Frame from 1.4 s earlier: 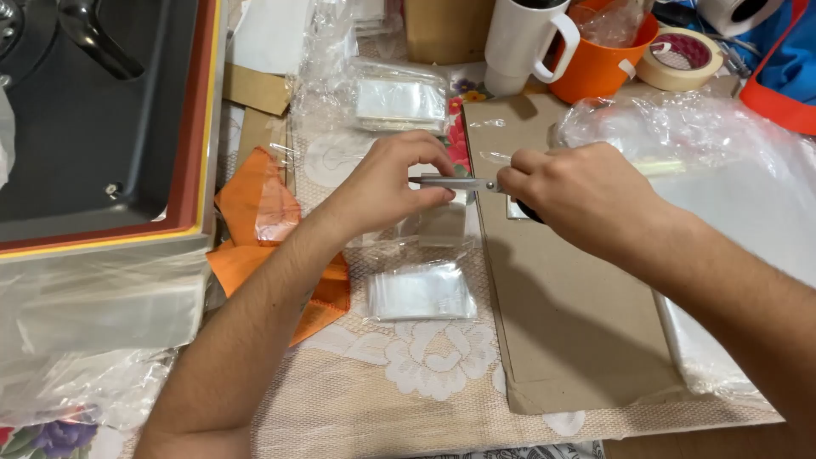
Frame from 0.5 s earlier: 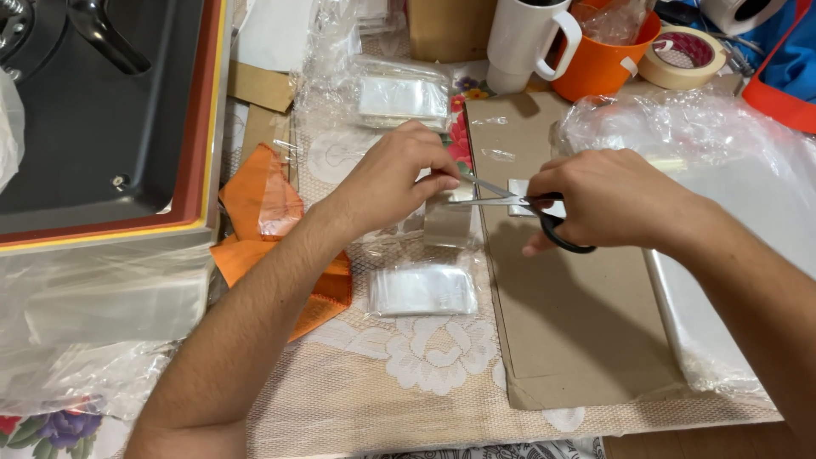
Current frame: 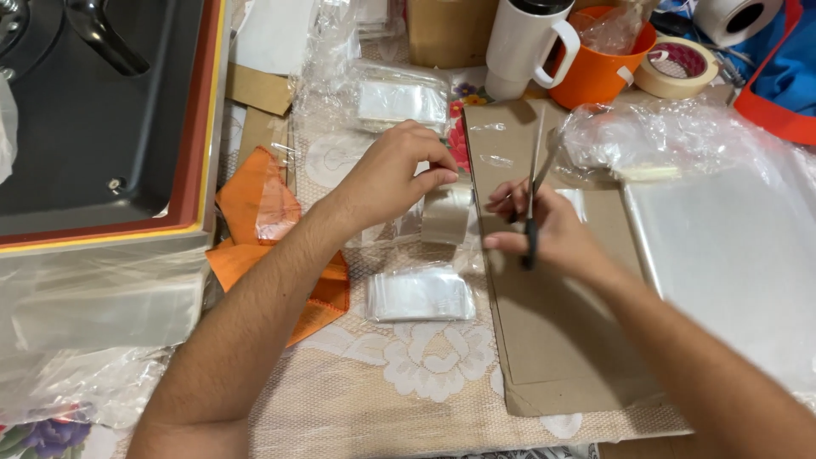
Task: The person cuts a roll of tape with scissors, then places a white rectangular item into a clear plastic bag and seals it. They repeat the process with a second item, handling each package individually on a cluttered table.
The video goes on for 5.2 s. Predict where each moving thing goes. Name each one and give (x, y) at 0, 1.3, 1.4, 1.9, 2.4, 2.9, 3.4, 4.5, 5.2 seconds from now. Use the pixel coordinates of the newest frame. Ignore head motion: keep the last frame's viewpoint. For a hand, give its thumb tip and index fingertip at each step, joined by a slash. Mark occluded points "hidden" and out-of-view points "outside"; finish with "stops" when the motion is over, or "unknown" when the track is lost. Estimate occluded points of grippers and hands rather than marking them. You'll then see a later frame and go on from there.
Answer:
black-handled scissors: (532, 198) (514, 190) (501, 188) (487, 185) (494, 183) (496, 178) (562, 166) (573, 230) (573, 230)
roll of clear packing tape: (446, 213) (433, 202) (433, 201) (434, 202) (435, 203) (435, 206) (443, 203) (451, 191) (449, 196)
left hand: (454, 176)/(455, 178) (451, 152)/(444, 158) (450, 150)/(445, 157) (456, 150)/(444, 156) (455, 147)/(446, 155) (451, 184)/(458, 88) (457, 174)/(448, 80) (446, 154)/(414, 69) (446, 154)/(389, 81)
right hand: (489, 246)/(520, 214) (520, 242)/(526, 204) (507, 241)/(522, 204) (495, 235)/(506, 199) (503, 231)/(515, 199) (508, 222)/(526, 193) (545, 208)/(583, 182) (466, 150)/(478, 159) (459, 163)/(461, 154)

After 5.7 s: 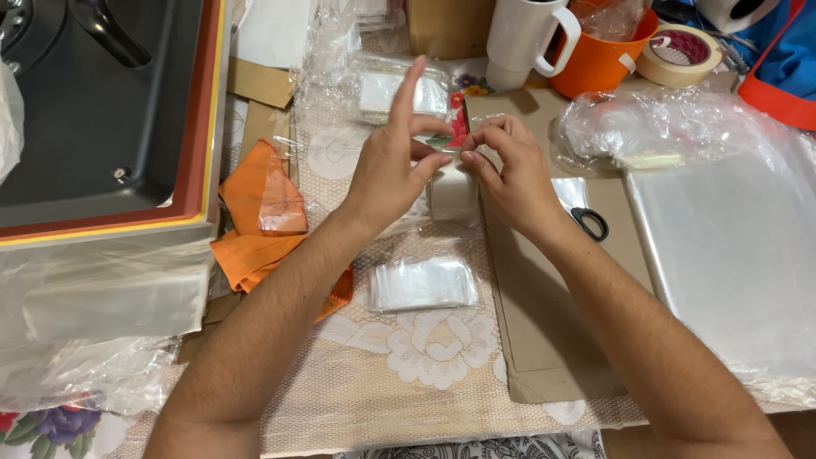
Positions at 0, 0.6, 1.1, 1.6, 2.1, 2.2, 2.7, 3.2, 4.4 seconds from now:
roll of clear packing tape: (454, 190) (467, 159) (532, 113) stops
small clear packet with white rectangular stack: (422, 283) (422, 283) (422, 283) (422, 283) (422, 283) (422, 283) (425, 278) (431, 273) (439, 250)
left hand: (454, 162)/(418, 61) (437, 137)/(401, 67) (424, 192)/(430, 169) (424, 194)/(430, 175) (384, 257)/(355, 218) (384, 246)/(356, 202) (373, 243)/(354, 199) (393, 283)/(385, 217) (401, 242)/(406, 228)
right hand: (465, 150)/(466, 151) (452, 189)/(477, 122) (455, 139)/(466, 111) (442, 186)/(447, 176) (473, 229)/(510, 158) (468, 231)/(507, 160) (458, 227)/(526, 154) (471, 217)/(552, 132) (487, 227)/(544, 158)

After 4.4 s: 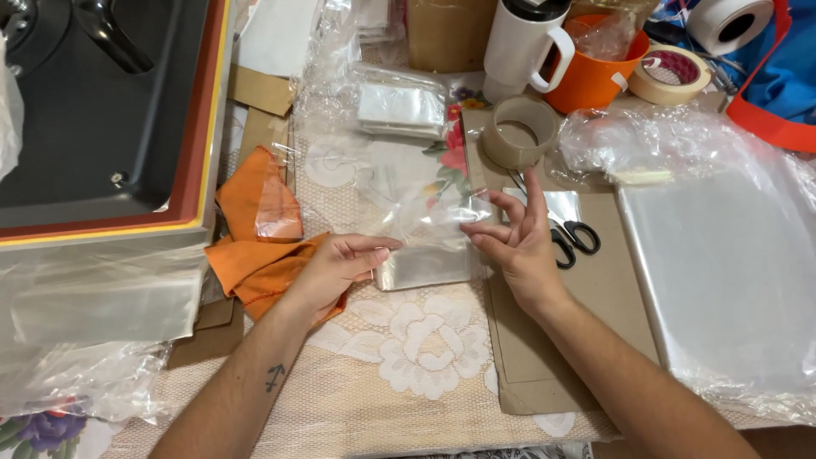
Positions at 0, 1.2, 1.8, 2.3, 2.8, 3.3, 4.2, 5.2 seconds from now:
small clear packet with white rectangular stack: (428, 261) (430, 271) (426, 263) (427, 241) (421, 243) (429, 248) (425, 256) (410, 255)
left hand: (390, 253)/(396, 239) (393, 294)/(396, 281) (396, 258)/(399, 249) (402, 222)/(412, 226) (388, 219)/(397, 211) (388, 236)/(401, 227) (397, 232)/(403, 220) (426, 265)/(424, 237)
right hand: (476, 240)/(533, 174) (458, 310)/(495, 275) (452, 272)/(506, 191) (457, 231)/(505, 157) (458, 240)/(489, 169) (472, 229)/(507, 171) (450, 260)/(475, 184) (444, 241)/(496, 176)

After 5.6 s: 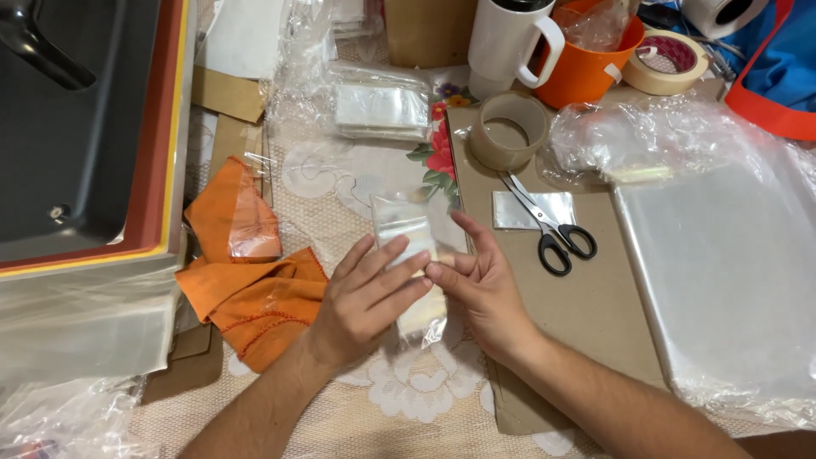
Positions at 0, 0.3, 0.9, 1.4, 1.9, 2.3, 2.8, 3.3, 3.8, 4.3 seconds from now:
small clear packet with white rectangular stack: (411, 265) (414, 261) (404, 269) (424, 271) (430, 268) (431, 270) (431, 270) (431, 270) (430, 259) (411, 267)
left hand: (414, 293)/(433, 283) (406, 279)/(409, 241) (413, 283)/(391, 218) (420, 287)/(429, 233) (455, 284)/(433, 223) (456, 284)/(433, 223) (457, 286)/(434, 225) (456, 285)/(434, 225) (445, 309)/(428, 213) (401, 278)/(395, 242)
right hand: (433, 269)/(455, 214) (430, 273)/(474, 204) (433, 256)/(492, 189) (438, 262)/(484, 192) (462, 252)/(488, 193) (465, 254)/(490, 194) (465, 256)/(488, 194) (464, 255)/(489, 195) (428, 268)/(481, 192) (421, 276)/(473, 194)

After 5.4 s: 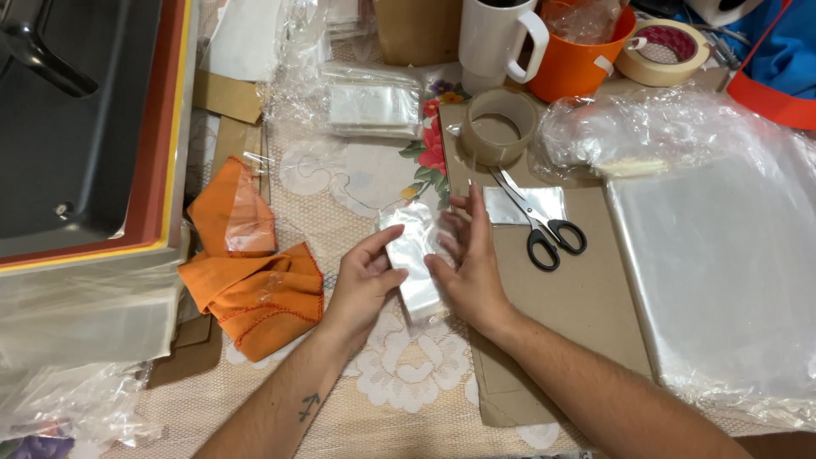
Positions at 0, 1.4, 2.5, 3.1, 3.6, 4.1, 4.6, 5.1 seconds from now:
small clear packet with white rectangular stack: (416, 261) (371, 244) (352, 245) (372, 283) (373, 299) (374, 307) (389, 309) (388, 308)
left hand: (408, 281)/(406, 231) (396, 294)/(358, 206) (398, 284)/(276, 228) (355, 299)/(344, 268) (374, 333)/(370, 319) (372, 331)/(375, 323) (377, 314)/(381, 311) (378, 310)/(376, 285)
right hand: (429, 260)/(478, 184) (434, 243)/(444, 249) (386, 280)/(392, 248) (415, 280)/(404, 269) (404, 304)/(395, 301) (405, 321)/(396, 314) (405, 324)/(409, 320) (408, 321)/(408, 319)

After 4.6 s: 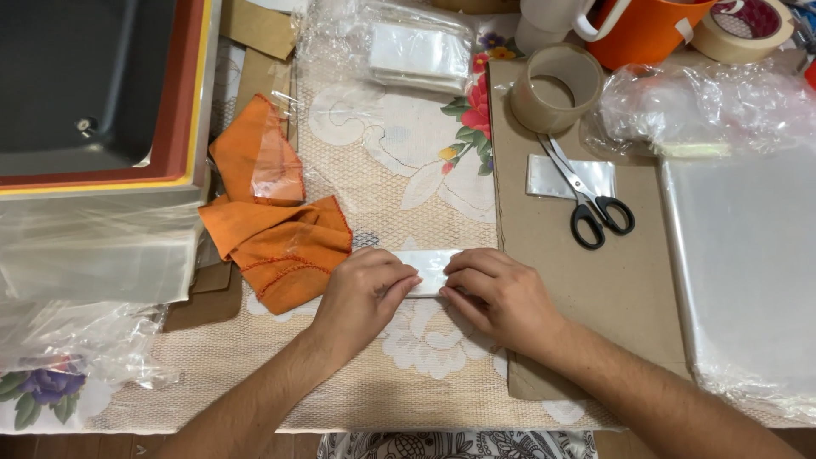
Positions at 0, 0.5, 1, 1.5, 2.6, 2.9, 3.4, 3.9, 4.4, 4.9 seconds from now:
small clear packet with white rectangular stack: (427, 273) (427, 272) (443, 281) (438, 274) (428, 280) (439, 290) (390, 261) (253, 175) (285, 241) (348, 221)
clear plastic bag of stacked packets: (418, 54) (418, 54) (418, 54) (418, 54) (418, 54) (418, 54) (413, 39) (363, 107) (402, 101) (398, 102)
left hand: (415, 277)/(419, 274) (416, 273)/(415, 247) (457, 321)/(460, 252) (425, 276)/(429, 221) (425, 298)/(428, 249) (424, 306)/(434, 246) (371, 278)/(368, 270) (264, 185)/(265, 152) (287, 230)/(295, 191) (349, 199)/(354, 144)
right hand: (444, 290)/(447, 286) (448, 287)/(448, 285) (478, 278)/(458, 266) (458, 267)/(452, 227) (422, 254)/(415, 196) (309, 44)/(356, 26) (350, 12)/(337, 9) (368, 71)/(382, 88) (402, 175)/(403, 163) (395, 167)/(394, 163)

